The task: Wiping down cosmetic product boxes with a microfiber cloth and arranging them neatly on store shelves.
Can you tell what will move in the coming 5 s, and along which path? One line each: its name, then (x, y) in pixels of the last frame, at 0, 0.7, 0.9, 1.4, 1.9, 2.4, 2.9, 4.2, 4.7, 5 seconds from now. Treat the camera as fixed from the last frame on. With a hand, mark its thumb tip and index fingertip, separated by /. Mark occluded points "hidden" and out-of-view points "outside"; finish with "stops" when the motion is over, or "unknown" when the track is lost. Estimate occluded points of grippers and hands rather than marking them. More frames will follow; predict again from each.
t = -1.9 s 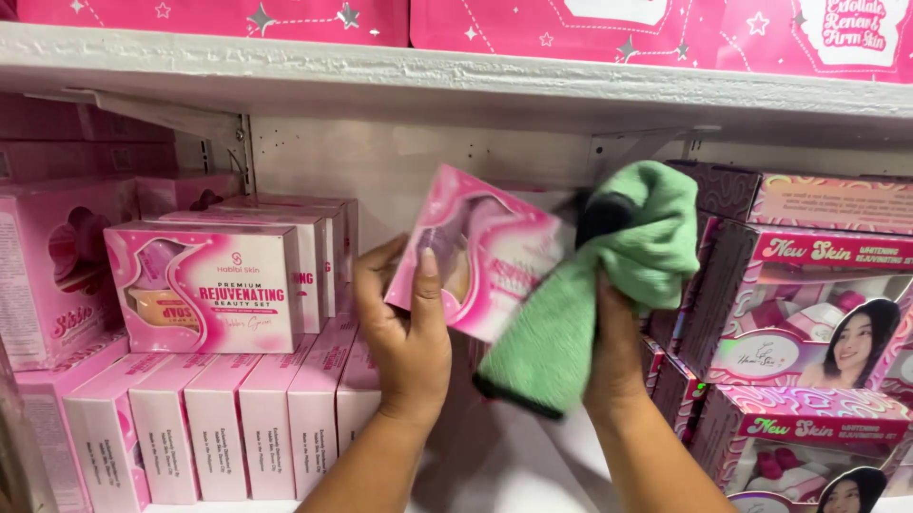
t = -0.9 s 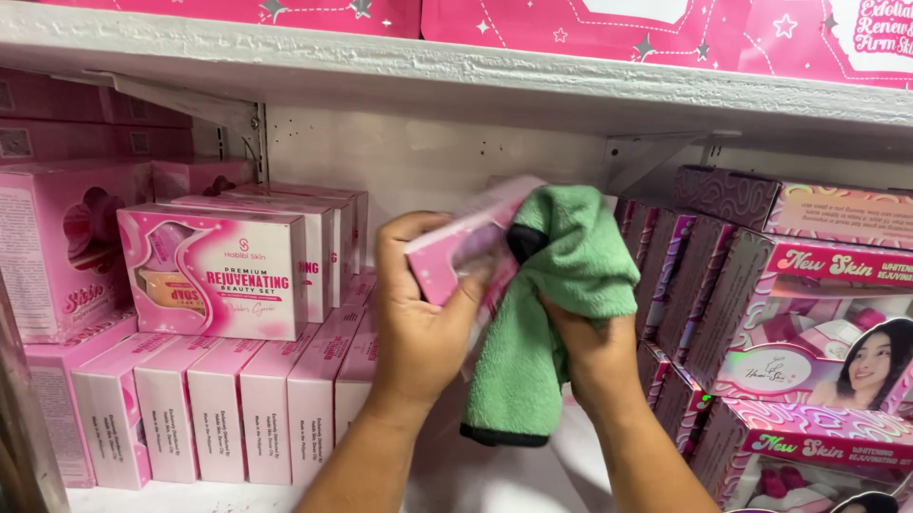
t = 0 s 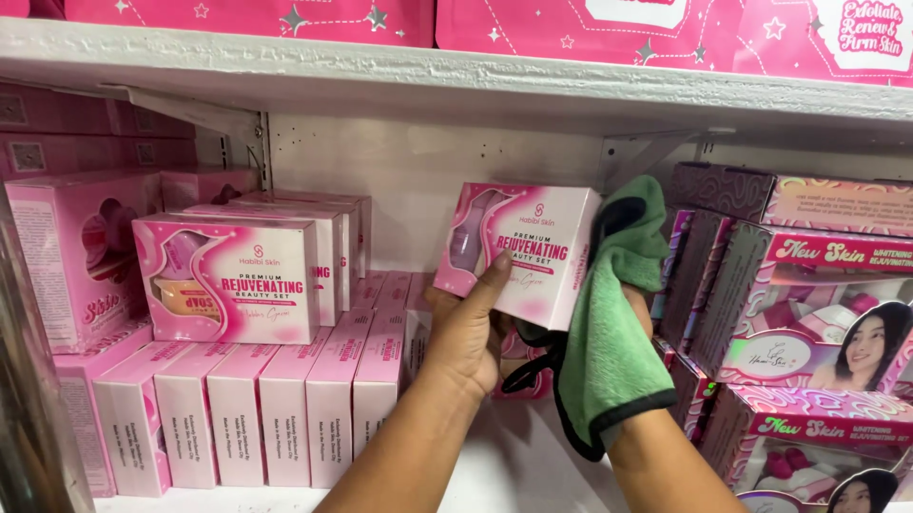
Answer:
green microfiber cloth: (613, 321) (662, 320) (634, 306) (559, 437) (556, 450) (582, 434) (564, 455) (508, 276) (558, 273) (538, 290)
pink and white Rejuvenating beauty set box: (518, 254) (539, 270) (511, 264) (529, 286) (568, 335) (537, 364) (550, 362) (600, 357) stops
pink and white Rejuvenating beauty set box: (418, 328) (418, 328) (418, 328) (418, 328) (418, 328) (418, 328) (418, 328) (418, 328) (415, 321) (438, 308)
left hand: (508, 258)/(479, 247) (553, 293)/(489, 251) (529, 273)/(452, 233) (502, 266)/(470, 248) (542, 320)/(496, 288) (512, 328)/(454, 324) (495, 313)/(502, 314) (379, 267)/(402, 235) (442, 309)/(437, 298) (451, 308)/(448, 284)
right hand: (600, 303)/(585, 281) (620, 276)/(597, 260) (626, 274)/(601, 260) (599, 459)/(591, 374) (600, 469)/(582, 382) (608, 423)/(591, 312) (584, 436)/(565, 325) (525, 273)/(548, 227) (570, 290)/(605, 260) (556, 290)/(587, 265)

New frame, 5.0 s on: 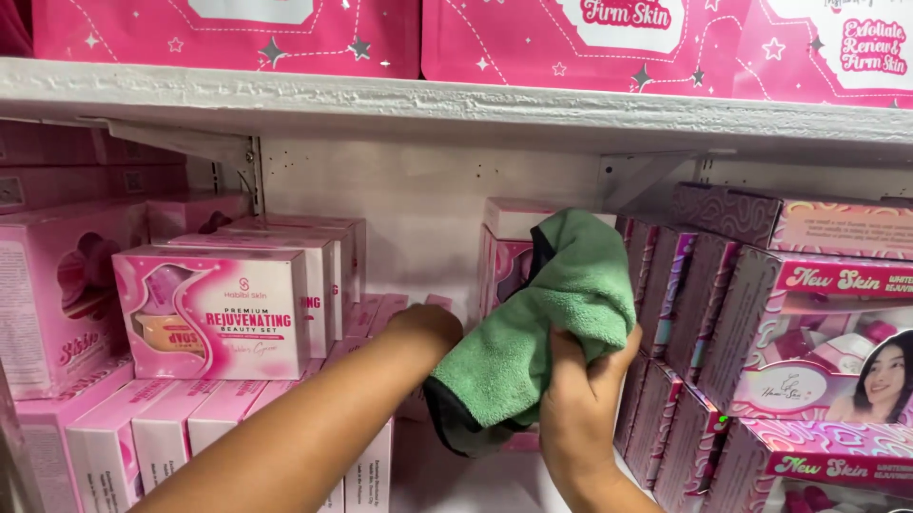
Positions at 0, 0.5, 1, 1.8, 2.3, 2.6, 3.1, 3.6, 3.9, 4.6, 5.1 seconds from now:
green microfiber cloth: (542, 328) (522, 345) (542, 342) (571, 341) (595, 308) (599, 297) (614, 288) (556, 334) (601, 289) (650, 315) (632, 295)
pink and white Rejuvenating beauty set box: (431, 349) (448, 366) (454, 335) (507, 334) (527, 339) (529, 331) (540, 321) (487, 261) (515, 300) (519, 306) (511, 303)
left hand: (448, 342)/(445, 315) (457, 364)/(441, 294) (450, 295)/(406, 249) (489, 351)/(385, 318) (513, 365)/(486, 294) (506, 368)/(493, 298) (518, 369)/(490, 304) (503, 343)/(444, 292) (514, 354)/(486, 318) (450, 327)/(468, 306) (489, 333)/(458, 281)
right hand: (562, 329)/(595, 301) (547, 331)/(580, 304) (567, 323)/(591, 298) (570, 334)/(579, 290) (597, 326)/(638, 256) (591, 309)/(622, 249) (589, 310)/(631, 261) (556, 381)/(567, 307) (584, 317)/(608, 272) (601, 344)/(662, 315) (593, 329)/(648, 294)

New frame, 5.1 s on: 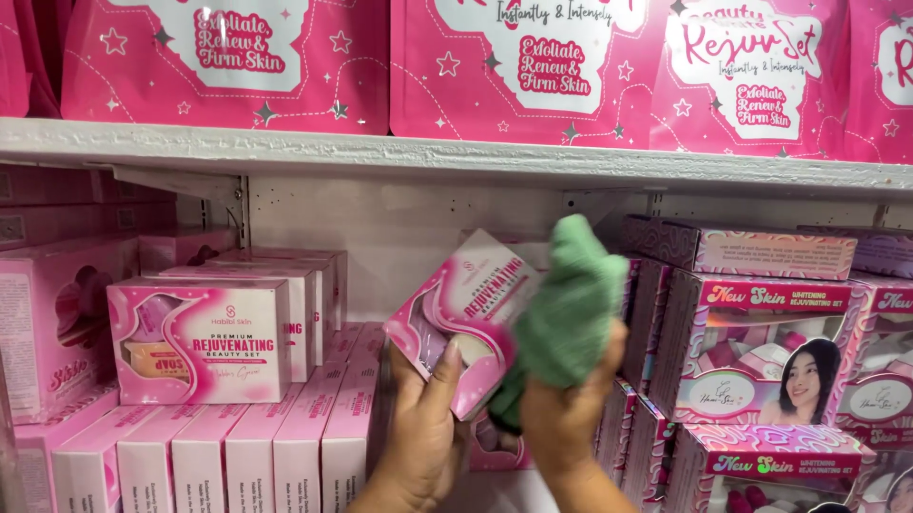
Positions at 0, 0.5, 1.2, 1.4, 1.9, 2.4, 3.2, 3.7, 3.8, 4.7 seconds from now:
green microfiber cloth: (568, 313) (561, 345) (559, 351) (600, 334) (548, 364) (589, 371) (556, 378) (582, 394) (567, 407) (541, 435)
pink and white Rejuvenating beauty set box: (464, 321) (454, 316) (459, 327) (487, 340) (470, 352) (516, 360) (528, 373) (492, 342) (502, 349) (527, 299)
left hand: (449, 348)/(425, 304) (411, 326)/(387, 288) (449, 342)/(433, 309) (462, 346)/(462, 321) (425, 327)/(392, 284) (466, 334)/(458, 300) (493, 357)/(456, 329) (476, 337)/(410, 334) (489, 347)/(428, 341) (504, 308)/(474, 257)
right hand: (537, 343)/(580, 312) (545, 345)/(559, 289) (535, 356)/(568, 306) (594, 331)/(599, 298) (553, 355)/(549, 312) (570, 358)/(560, 344) (576, 354)/(543, 341) (592, 391)/(583, 360) (551, 406)/(583, 364) (558, 475)/(566, 403)

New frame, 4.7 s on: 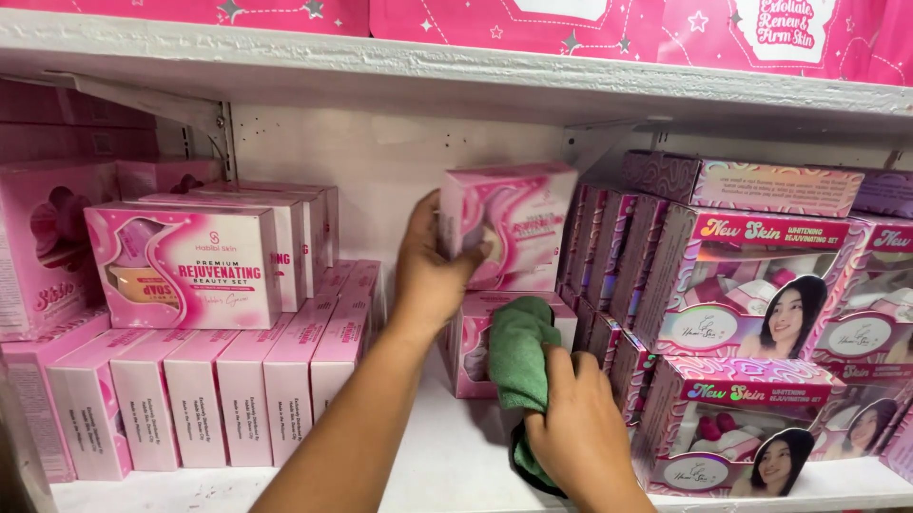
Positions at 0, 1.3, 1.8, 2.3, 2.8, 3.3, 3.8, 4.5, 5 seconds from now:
green microfiber cloth: (522, 373) (544, 368) (477, 363) (498, 368) (552, 324) (528, 288) (527, 234) (440, 291) (489, 286)
pink and white Rejuvenating beauty set box: (509, 231) (505, 262) (528, 264) stops
pink and white Rejuvenating beauty set box: (338, 373) (338, 373) (338, 373) (403, 365) (425, 278) (448, 259) (420, 253) (385, 275) (375, 260)
left hand: (488, 246)/(458, 192) (473, 281)/(440, 238) (397, 392)/(346, 306) (414, 399)/(416, 345) (360, 235)/(330, 206) (483, 274)/(425, 244) (449, 301)/(428, 254) (433, 324)/(437, 266) (385, 263)/(368, 241)
right hand: (538, 411)/(548, 343) (552, 383)/(576, 341) (482, 361)/(504, 303) (505, 347)/(524, 312) (565, 320)/(598, 279) (537, 265)/(571, 223) (521, 241)/(578, 190) (448, 293)/(466, 220) (490, 266)/(539, 212)

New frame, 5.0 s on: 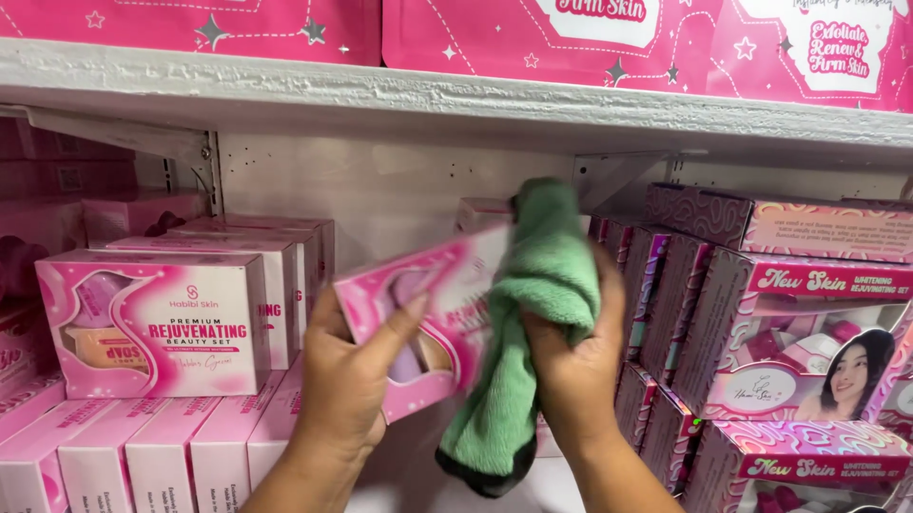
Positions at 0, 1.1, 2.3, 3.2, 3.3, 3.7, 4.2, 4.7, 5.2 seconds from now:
green microfiber cloth: (528, 328) (564, 363) (455, 266) (588, 291) (575, 311) (572, 304) (569, 297) (571, 285) (570, 270)
pink and white Rejuvenating beauty set box: (428, 321) (417, 300) (506, 400) (463, 211) (477, 213) (511, 196) (523, 197) (522, 192) (530, 184)
left hand: (415, 304)/(394, 278) (348, 266)/(379, 272) (462, 345)/(386, 243) (392, 203)/(357, 204) (408, 202)/(374, 206) (440, 170)/(427, 157) (458, 209)/(435, 151) (462, 225)/(446, 206) (471, 226)/(457, 211)
right hand: (529, 305)/(582, 246) (543, 340)/(544, 312) (508, 313)/(470, 317) (587, 279)/(646, 235) (580, 284)/(633, 243) (575, 286)/(624, 250) (572, 278)/(621, 239) (560, 290)/(609, 268) (562, 277)/(605, 235)

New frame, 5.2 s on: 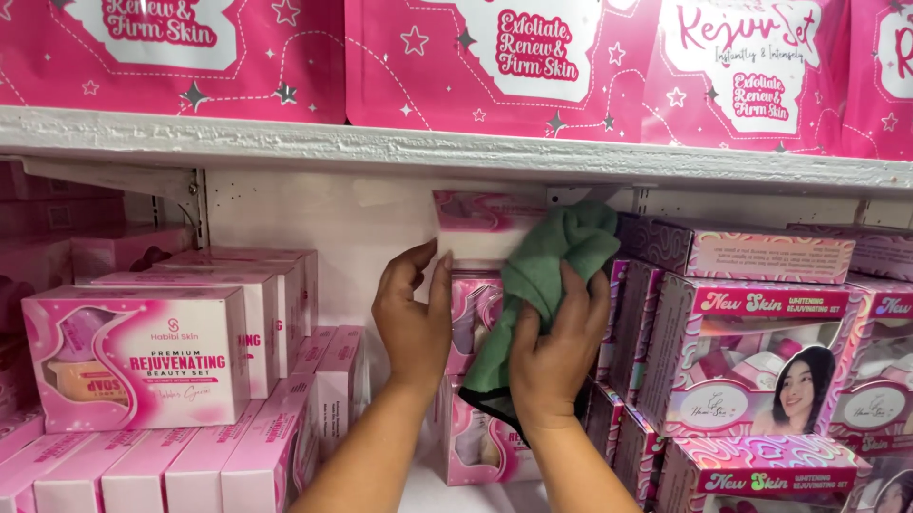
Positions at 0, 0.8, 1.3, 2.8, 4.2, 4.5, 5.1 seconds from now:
green microfiber cloth: (539, 299) (526, 285) (520, 276) (482, 277) (418, 476) (410, 499) (471, 416)
pink and white Rejuvenating beauty set box: (492, 225) (501, 217) (491, 216) hidden (462, 239) stops
pink and white Rejuvenating beauty set box: (340, 378) (340, 378) (340, 378) (340, 378) (325, 368) (345, 385) (362, 364)
left hand: (446, 260)/(432, 246) (453, 234)/(446, 219) (457, 237)/(451, 201) (409, 195)/(408, 176) (358, 384)/(343, 340) (360, 373)/(350, 344) (358, 381)/(337, 351)
right hand: (532, 306)/(569, 266) (521, 298)/(543, 251) (504, 282)/(541, 234) (465, 286)/(502, 219) (450, 506)/(422, 432) outside/(417, 446) (500, 417)/(508, 352)

